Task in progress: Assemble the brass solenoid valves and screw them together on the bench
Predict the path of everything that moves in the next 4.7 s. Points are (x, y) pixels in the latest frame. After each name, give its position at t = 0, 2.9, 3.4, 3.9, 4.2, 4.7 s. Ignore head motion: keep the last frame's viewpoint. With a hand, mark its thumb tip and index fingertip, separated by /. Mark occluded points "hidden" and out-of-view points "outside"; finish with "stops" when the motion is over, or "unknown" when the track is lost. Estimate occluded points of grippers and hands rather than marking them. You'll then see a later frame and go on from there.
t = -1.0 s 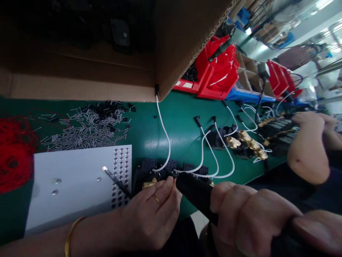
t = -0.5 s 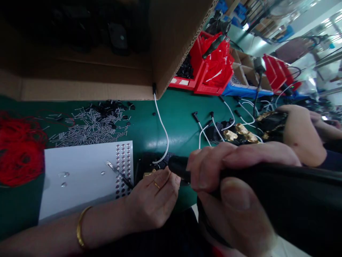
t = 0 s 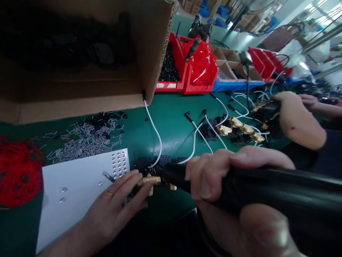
black electric screwdriver: hidden hidden hidden hidden outside (246, 51)
black and brass solenoid valve: (148, 175) (138, 173) (132, 173) outside hidden hidden
left hand: (140, 199)/(152, 189) (135, 199)/(145, 186) (130, 201)/(143, 185) unknown

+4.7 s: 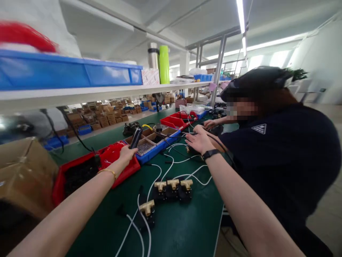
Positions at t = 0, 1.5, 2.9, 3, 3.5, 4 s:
black and brass solenoid valve: (148, 212) (142, 203) (161, 178) stops
black and brass solenoid valve: (160, 191) (155, 188) (169, 173) (172, 171) stops
black and brass solenoid valve: (173, 189) (167, 187) (176, 167) (179, 165) stops
black and brass solenoid valve: (186, 189) (179, 183) (186, 167) (190, 164) (189, 167) (189, 167)
left hand: (138, 147)/(136, 149) (149, 191)/(152, 175) (165, 177)/(159, 170) (166, 170)/(158, 162) outside outside
right hand: (196, 129)/(191, 133) (171, 191)/(173, 185) (175, 170)/(178, 159) (178, 166)/(183, 154) outside outside

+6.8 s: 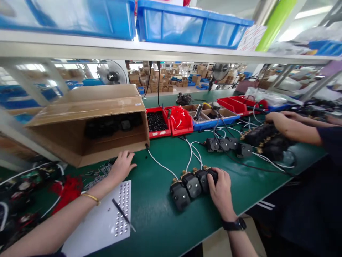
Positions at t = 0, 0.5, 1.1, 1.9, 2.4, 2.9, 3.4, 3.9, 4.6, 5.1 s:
black tweezers: (123, 215) (123, 215) (123, 215) (123, 215) (123, 215) (123, 215) (124, 200) (145, 180) (97, 130) (88, 147)
large open cardboard box: (99, 123) (99, 123) (99, 123) (99, 123) (99, 123) (99, 123) (99, 123) (99, 123) (90, 120) (84, 119)
black and brass solenoid valve: (180, 196) (168, 191) (219, 167) (222, 160) stops
black and brass solenoid valve: (191, 185) (181, 191) (229, 168) (234, 160) stops
black and brass solenoid valve: (203, 180) (194, 187) (240, 166) (246, 160) stops
black and brass solenoid valve: (212, 176) (206, 186) (250, 165) (257, 159) (257, 159) (257, 159) (257, 159) (257, 159) hidden hidden
left hand: (137, 166)/(138, 159) (180, 197)/(176, 179) (229, 170)/(227, 159) (207, 159)/(201, 148) (173, 192)/(163, 170) outside (66, 240)/(74, 211) (47, 236)/(49, 217) (117, 154)/(121, 143) (122, 155)/(126, 145)
right hand: (210, 175)/(212, 170) (209, 181)/(208, 177) (250, 159)/(250, 157) (223, 179)/(220, 174) unknown

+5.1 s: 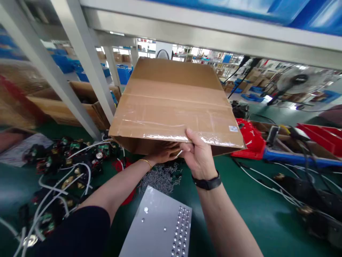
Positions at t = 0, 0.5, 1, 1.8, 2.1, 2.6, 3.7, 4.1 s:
black tweezers: (180, 152) (181, 134) (185, 134) (227, 212) outside (168, 250) (177, 256) (178, 236)
large open cardboard box: (174, 114) (176, 115) (179, 115) (180, 136) stops
open valve with green circuit board: hidden hidden hidden hidden (94, 198) (123, 240) outside outside
left hand: (177, 157)/(182, 148) (178, 157)/(181, 148) (178, 157)/(181, 146) (96, 207)/(107, 194) (99, 217)/(91, 194) outside/(118, 238) outside/(147, 243) outside/(151, 247)
right hand: (186, 126)/(194, 125) (185, 122)/(192, 124) (187, 121)/(194, 124) (209, 211)/(203, 202) outside/(206, 254) outside/(154, 233) outside/(157, 239) (164, 252)/(162, 248)

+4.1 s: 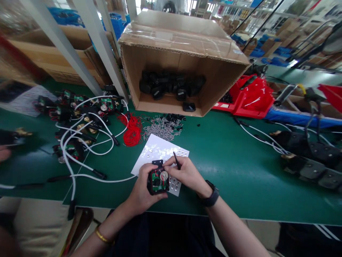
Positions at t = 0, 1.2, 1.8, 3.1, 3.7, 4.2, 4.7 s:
black tweezers: (177, 161) (165, 163) (172, 161) (213, 162) (200, 151) (201, 151) (206, 159)
open valve with green circuit board: (159, 180) (157, 182) (156, 182) (150, 168) (178, 168) (177, 167) (167, 160)
left hand: (166, 195)/(156, 168) (156, 170)/(154, 172) (157, 168)/(154, 171) (159, 177)/(155, 160) (182, 177)/(182, 148) (182, 177)/(182, 149) (174, 173)/(166, 150)
right hand: (165, 169)/(164, 168) (161, 170)/(164, 169) (167, 173)/(162, 171) (200, 158)/(201, 158) (189, 147)/(189, 150) (189, 148)/(189, 151) (197, 154)/(196, 155)

